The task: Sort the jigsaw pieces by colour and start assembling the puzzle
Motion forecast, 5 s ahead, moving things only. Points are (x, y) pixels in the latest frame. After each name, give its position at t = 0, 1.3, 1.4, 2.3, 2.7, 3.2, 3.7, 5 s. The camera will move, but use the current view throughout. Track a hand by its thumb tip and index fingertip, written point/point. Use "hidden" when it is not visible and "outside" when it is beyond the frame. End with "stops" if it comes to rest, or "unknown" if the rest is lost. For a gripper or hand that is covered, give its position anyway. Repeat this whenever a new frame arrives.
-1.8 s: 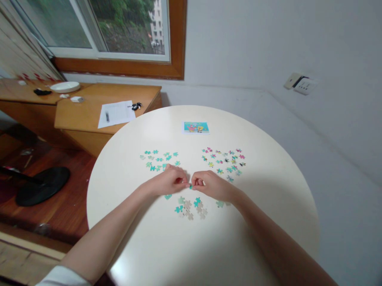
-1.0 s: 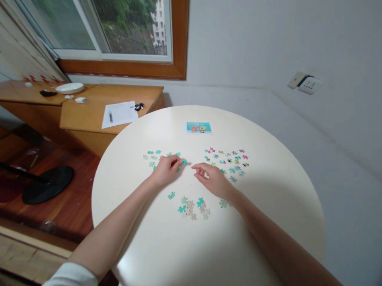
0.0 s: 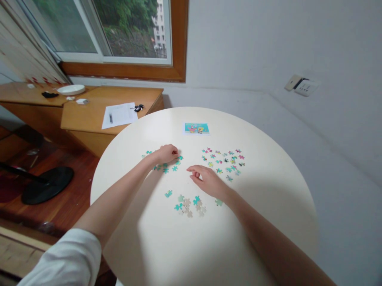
left hand: (178, 155)/(175, 160) (175, 157)/(176, 156) (175, 157)/(177, 157) (160, 159)/(168, 157) (154, 156)/(157, 158) (160, 159)/(159, 161) (151, 152)/(152, 155) (152, 150)/(150, 154)
right hand: (193, 176)/(186, 172) (192, 175)/(186, 174) (192, 175)/(186, 175) (192, 175)/(188, 179) (192, 176)/(188, 179) (192, 176)/(188, 179) (192, 176)/(188, 179) (172, 194)/(167, 189)

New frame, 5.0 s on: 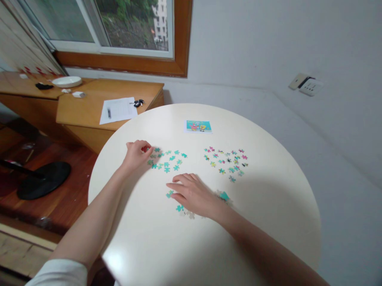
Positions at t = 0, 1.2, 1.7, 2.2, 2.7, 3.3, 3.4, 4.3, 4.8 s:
green-teal jigsaw piece: (170, 194) (171, 196) (179, 177) (162, 156) (161, 158) hidden hidden hidden hidden
left hand: (152, 148)/(151, 152) (156, 148)/(153, 155) (182, 179)/(170, 182) (161, 154)/(155, 162) (160, 156)/(155, 164) (162, 158)/(154, 164) (162, 158)/(153, 163) (154, 158)/(158, 159) (154, 158)/(162, 155)
right hand: (174, 194)/(168, 189) (174, 192)/(174, 198) (185, 176)/(181, 180) (185, 178)/(180, 178) (184, 179)/(179, 179) (184, 179)/(179, 179) (184, 179)/(179, 179) stops

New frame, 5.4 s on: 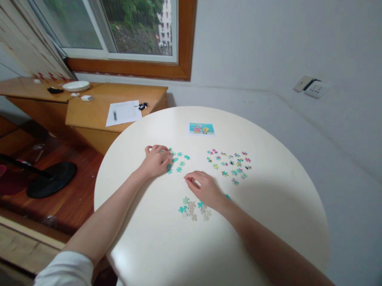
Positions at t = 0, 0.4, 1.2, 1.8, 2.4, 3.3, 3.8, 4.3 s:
left hand: (170, 157)/(172, 157) (171, 157)/(173, 156) (147, 153)/(152, 150) (149, 154)/(154, 154) (155, 157)/(156, 156) (157, 165)/(157, 164) (165, 167)/(165, 163) (161, 165)/(168, 162)

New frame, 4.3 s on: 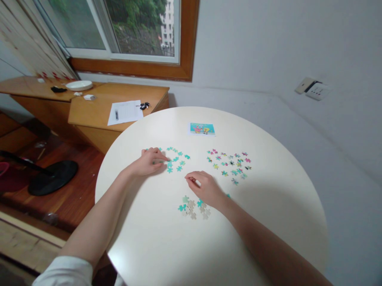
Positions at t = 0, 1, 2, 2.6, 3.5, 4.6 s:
pale green jigsaw piece: (186, 199) (186, 199) (185, 200) (181, 183) (170, 162) hidden
left hand: (162, 164)/(168, 162) (164, 165)/(170, 164) (173, 164)/(176, 162) (158, 163)/(167, 163) (157, 162)/(157, 166) (164, 165)/(163, 169)
right hand: (190, 180)/(184, 181) (190, 180)/(184, 181) (186, 202)/(185, 200) (182, 183)/(179, 184) (170, 164)/(171, 162) (191, 211)/(190, 206)

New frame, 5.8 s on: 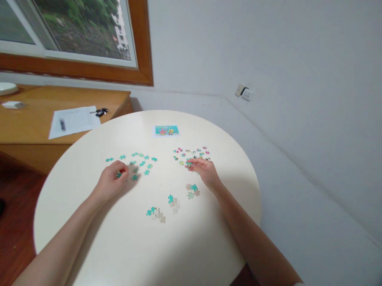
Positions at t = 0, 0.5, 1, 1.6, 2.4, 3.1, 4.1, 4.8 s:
multicoloured jigsaw piece with beige back: (189, 164) (202, 156) (220, 152) (199, 161) (193, 162) hidden hidden hidden
right hand: (190, 164)/(187, 163) (202, 155)/(203, 152) (220, 150)/(221, 150) (196, 159)/(198, 159) (190, 162)/(193, 163) (197, 166)/(196, 165) (187, 169)/(187, 167) (178, 163)/(178, 165)

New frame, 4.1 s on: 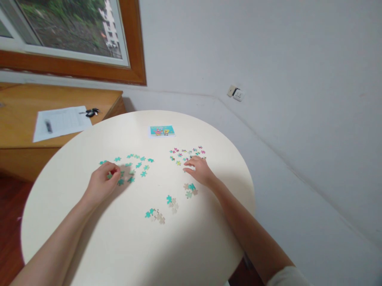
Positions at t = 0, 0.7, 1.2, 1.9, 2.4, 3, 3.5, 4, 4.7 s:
right hand: (184, 169)/(183, 167) (174, 163)/(175, 165) (171, 161)/(169, 159) (172, 155)/(172, 152) (182, 150)/(180, 150) (188, 147)/(185, 148) (190, 151)/(188, 153) (192, 154)/(189, 155) (193, 150)/(190, 150)

